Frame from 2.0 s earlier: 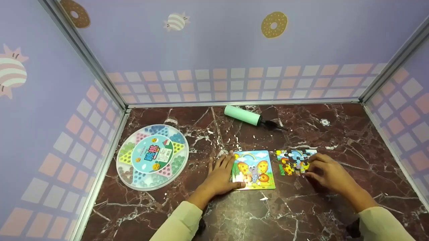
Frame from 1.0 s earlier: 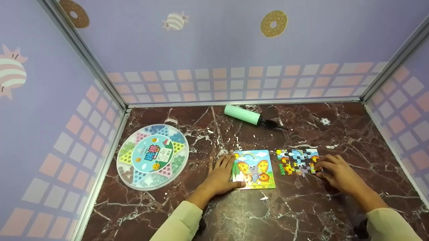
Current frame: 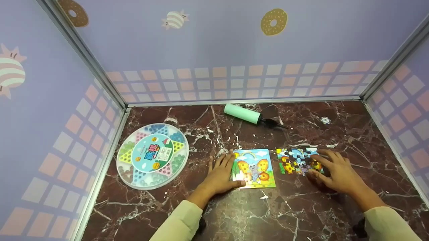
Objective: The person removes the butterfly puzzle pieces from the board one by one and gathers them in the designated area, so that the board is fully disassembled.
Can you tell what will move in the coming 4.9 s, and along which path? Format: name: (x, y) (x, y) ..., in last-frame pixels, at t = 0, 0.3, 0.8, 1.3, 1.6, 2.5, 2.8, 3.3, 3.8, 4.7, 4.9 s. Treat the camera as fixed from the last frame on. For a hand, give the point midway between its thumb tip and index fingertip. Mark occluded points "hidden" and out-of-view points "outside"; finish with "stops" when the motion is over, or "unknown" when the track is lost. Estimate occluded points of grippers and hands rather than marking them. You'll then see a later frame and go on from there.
right hand: (307, 161) (299, 158) (274, 158) (249, 168) (240, 172) (240, 174) (238, 173) (239, 174) (238, 174) (238, 178) (241, 180)

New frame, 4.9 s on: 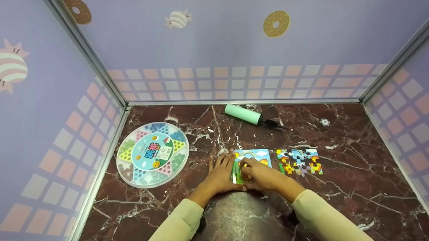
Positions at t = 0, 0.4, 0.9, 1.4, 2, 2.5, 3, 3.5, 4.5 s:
green corner puzzle piece: (240, 179) (240, 177) (247, 175) (256, 175) (270, 178) (284, 183) stops
right hand: (241, 180) (243, 180) (247, 177) (255, 176) (271, 180) (283, 183) (285, 185) (285, 185) (282, 183)

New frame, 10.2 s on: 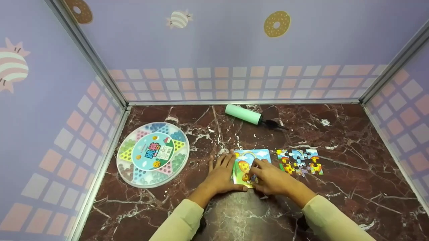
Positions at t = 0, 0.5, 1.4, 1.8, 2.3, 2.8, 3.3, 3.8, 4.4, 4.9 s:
orange wing-spot puzzle piece: (247, 178) (247, 178) (261, 176) (271, 176) (287, 179) (296, 182) (298, 183) (298, 184) (296, 183) hidden
right hand: (248, 179) (250, 180) (263, 179) (275, 179) (289, 182) (299, 186) (301, 187) (300, 187) (288, 180) (269, 171)

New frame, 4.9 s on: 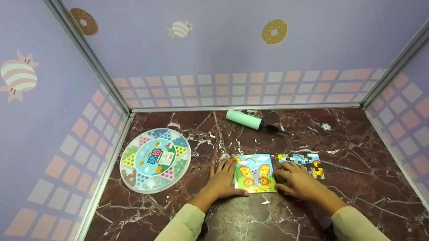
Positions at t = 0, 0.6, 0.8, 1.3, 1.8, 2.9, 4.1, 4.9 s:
joined orange and green puzzle pieces: (266, 184) (266, 184) (264, 183) (264, 183) (264, 183) (265, 183) (265, 181) (291, 181)
right hand: (270, 176) (260, 178) (259, 178) (260, 178) (260, 178) (262, 180) (261, 177) (285, 178)

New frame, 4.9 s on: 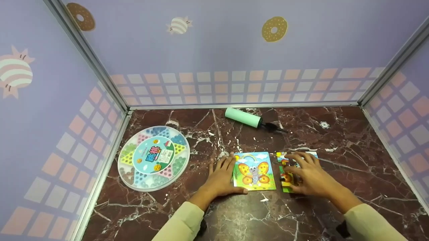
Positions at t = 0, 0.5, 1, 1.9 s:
joined orange and green puzzle pieces: (290, 179) (310, 184) (315, 187) (316, 186)
right hand: (284, 176) (306, 181) (313, 185) (313, 183)

